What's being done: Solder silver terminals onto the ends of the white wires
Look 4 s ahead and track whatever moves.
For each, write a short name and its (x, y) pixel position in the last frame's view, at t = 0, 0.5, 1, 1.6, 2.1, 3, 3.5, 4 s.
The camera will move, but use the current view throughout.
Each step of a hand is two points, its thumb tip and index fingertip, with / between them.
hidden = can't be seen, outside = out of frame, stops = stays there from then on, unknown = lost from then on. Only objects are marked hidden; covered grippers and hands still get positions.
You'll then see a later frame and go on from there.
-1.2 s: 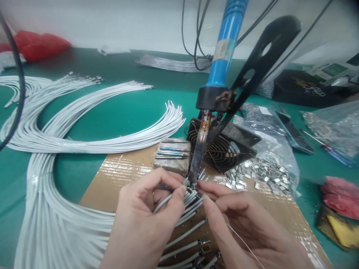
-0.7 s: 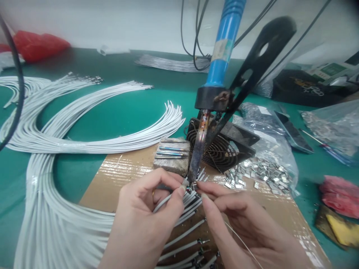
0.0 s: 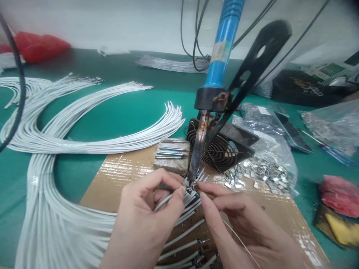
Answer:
white wire with silver terminal: (164, 202) (163, 202) (163, 202) (162, 202) (163, 208) (191, 239) hidden hidden
thin silver solder wire: (232, 230) (230, 229) (228, 228) (227, 228) (236, 232) (255, 267) (338, 263) (321, 249)
left hand: (191, 192)/(188, 199) (189, 190)/(188, 197) (189, 190)/(189, 199) (189, 191)/(189, 200) (191, 198)/(187, 207) unknown
right hand: (201, 198)/(205, 214) (218, 206)/(203, 211) (202, 205)/(200, 211) (199, 201)/(197, 208) (220, 195)/(222, 205) (206, 216)/(206, 249) (341, 229)/(310, 253) (346, 224)/(287, 237)

